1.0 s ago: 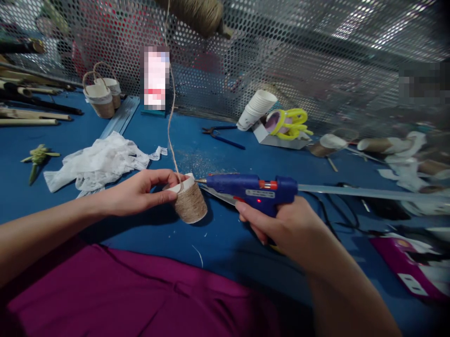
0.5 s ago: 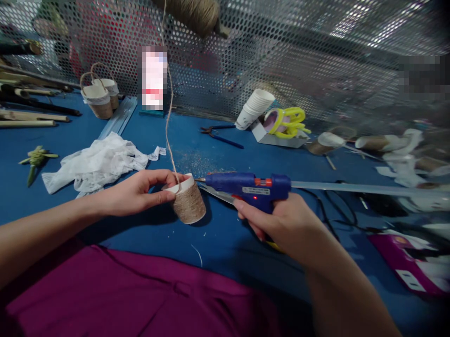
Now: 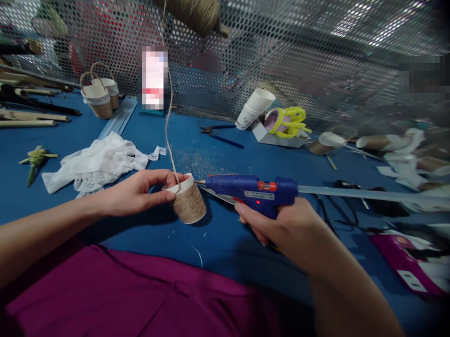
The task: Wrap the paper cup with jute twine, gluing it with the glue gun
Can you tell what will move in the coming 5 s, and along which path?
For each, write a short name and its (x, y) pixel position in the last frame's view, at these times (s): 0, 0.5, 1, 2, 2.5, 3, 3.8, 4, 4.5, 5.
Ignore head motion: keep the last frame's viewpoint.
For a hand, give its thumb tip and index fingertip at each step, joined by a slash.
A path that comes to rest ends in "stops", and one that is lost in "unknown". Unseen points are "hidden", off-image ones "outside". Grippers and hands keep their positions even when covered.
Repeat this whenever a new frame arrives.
twine-wrapped paper cup: (188, 200) (187, 201) (188, 201) (188, 201) (188, 201) (188, 199) (187, 201) (188, 201) (190, 203) (192, 210)
blue hot glue gun: (254, 192) (255, 194) (257, 196) (250, 209) (257, 199) (251, 190) (245, 163) (232, 153) (225, 163) (225, 163)
strand of jute twine: (167, 131) (167, 131) (167, 131) (167, 131) (167, 131) (167, 131) (167, 131) (167, 131) (167, 126) (204, 124)
left hand: (177, 193)/(172, 197) (178, 193)/(172, 196) (178, 193)/(172, 197) (179, 192)/(171, 196) (179, 193)/(171, 197) (177, 192)/(170, 196) (178, 194)/(169, 198) (178, 196)/(169, 199) (179, 199)/(174, 201) (181, 203)/(175, 204)
right hand: (235, 204)/(265, 235) (235, 207)/(266, 231) (236, 209)/(257, 231) (229, 221)/(247, 244) (235, 214)/(262, 244) (234, 207)/(255, 233) (235, 169)/(240, 177) (229, 158)/(237, 170) (174, 160)/(177, 167) (205, 176)/(212, 183)

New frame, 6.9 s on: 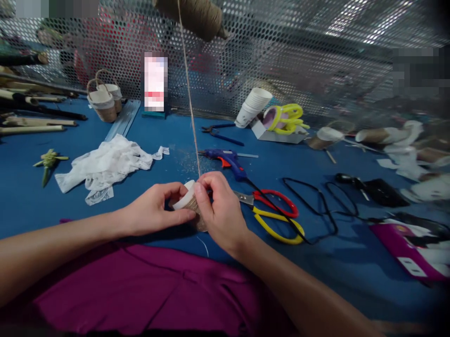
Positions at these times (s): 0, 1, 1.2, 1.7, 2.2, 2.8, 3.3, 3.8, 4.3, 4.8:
twine-wrapped paper cup: (194, 206) (197, 208) (197, 208) (195, 210) (191, 208) (197, 212) (199, 218) (199, 241) (199, 214) (200, 212)
spool of jute twine: (191, 14) (191, 14) (191, 14) (191, 14) (191, 14) (191, 14) outside (189, 28) stops
strand of jute twine: (194, 131) (197, 133) (197, 133) (193, 134) (190, 135) (182, 129) (186, 129) (175, 138) (170, 131) (170, 131)
left hand: (196, 213)/(188, 210) (191, 209)/(182, 210) (191, 209)/(180, 210) (194, 212)/(186, 210) (190, 204)/(182, 207) (189, 210)/(182, 209) (189, 216)/(185, 215) (190, 236)/(184, 236) (189, 210)/(183, 210) (189, 208)/(181, 210)
right hand: (199, 184)/(201, 193) (198, 179)/(199, 183) (197, 181)/(199, 185) (194, 183)/(196, 187) (194, 190)/(196, 193) (183, 132)/(179, 142) (197, 168)/(182, 173) (189, 191)/(174, 195) (190, 160)/(192, 176) (206, 151)/(207, 159)

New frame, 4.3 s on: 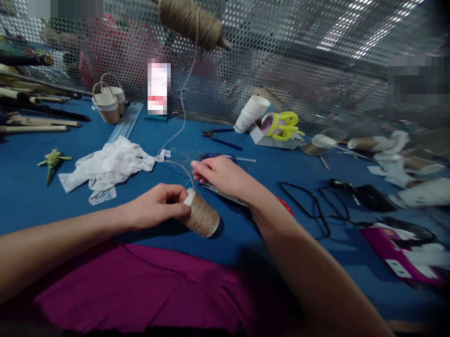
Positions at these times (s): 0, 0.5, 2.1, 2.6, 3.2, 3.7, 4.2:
twine-wrapped paper cup: (200, 214) (201, 213) (197, 197) stops
blue hot glue gun: (224, 157) hidden (243, 197) (241, 201) (247, 199) (250, 196) (251, 195)
left hand: (191, 211)/(184, 211) (190, 209)/(183, 211) (188, 193)/(182, 199) stops
right hand: (191, 163)/(193, 178) (207, 155)/(207, 162) (232, 217)/(231, 214) (231, 210)/(224, 213) (234, 208)/(233, 209) (248, 210)/(230, 215) (238, 208)/(253, 229)

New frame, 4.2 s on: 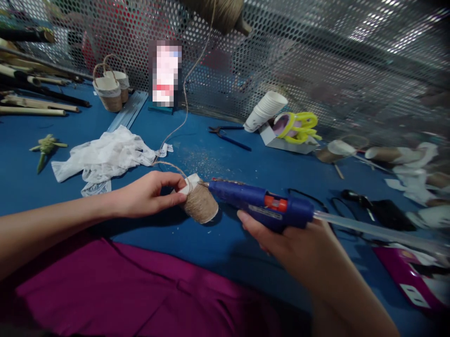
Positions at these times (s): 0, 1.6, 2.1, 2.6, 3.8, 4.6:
blue hot glue gun: (264, 205) (257, 214) (265, 202) hidden (254, 187) (230, 161)
right hand: (243, 215)/(258, 240) (237, 219)/(231, 216) (244, 213)/(249, 227) unknown

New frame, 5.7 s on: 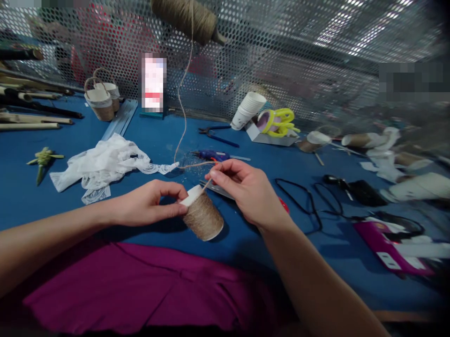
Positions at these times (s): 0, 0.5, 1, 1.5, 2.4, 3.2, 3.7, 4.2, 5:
twine-wrapped paper cup: (202, 214) (203, 217) (204, 218) (203, 218) (204, 220) (201, 214) (198, 213) (194, 210) (190, 211)
left hand: (188, 207)/(184, 213) (188, 209)/(183, 216) (187, 210)/(184, 215) (186, 209)/(183, 215) (184, 208)/(183, 213) (158, 163)/(154, 162) (155, 145)/(153, 150) (178, 172)/(162, 186) (190, 211)/(179, 209)
right hand: (209, 173)/(212, 174) (208, 178)/(209, 181) (206, 180)/(206, 184) (206, 181)/(207, 185) (206, 186)/(208, 188) (211, 183)/(213, 186) (207, 185)/(209, 186) (204, 185)/(207, 187) (200, 189)/(206, 192)

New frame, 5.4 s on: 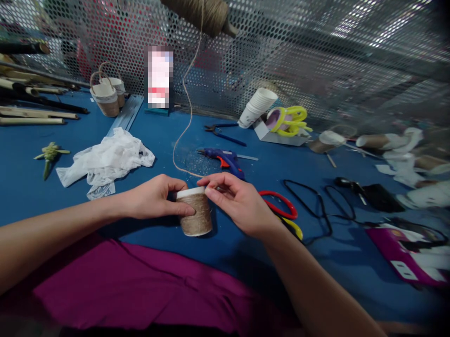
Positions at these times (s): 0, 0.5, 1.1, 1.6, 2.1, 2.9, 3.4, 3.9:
twine-wrapped paper cup: (195, 212) (195, 212) (194, 213) (190, 213) (189, 213) (195, 209) (198, 190) (196, 185)
blue hot glue gun: (226, 158) (226, 158) (226, 158) (226, 158) (226, 158) (227, 159) (264, 157) hidden
left hand: (194, 211)/(184, 208) (196, 214)/(187, 207) (197, 213)/(191, 211) (198, 203)/(195, 203) (195, 200)/(191, 206) (186, 209)/(180, 215) (188, 190)/(184, 194) (186, 184)/(182, 189)
right hand: (206, 189)/(210, 192) (202, 189)/(205, 190) (203, 193)/(204, 193) (199, 194)/(201, 196) (200, 197)/(202, 198) (233, 171)/(232, 168) (240, 178)/(241, 177) unknown

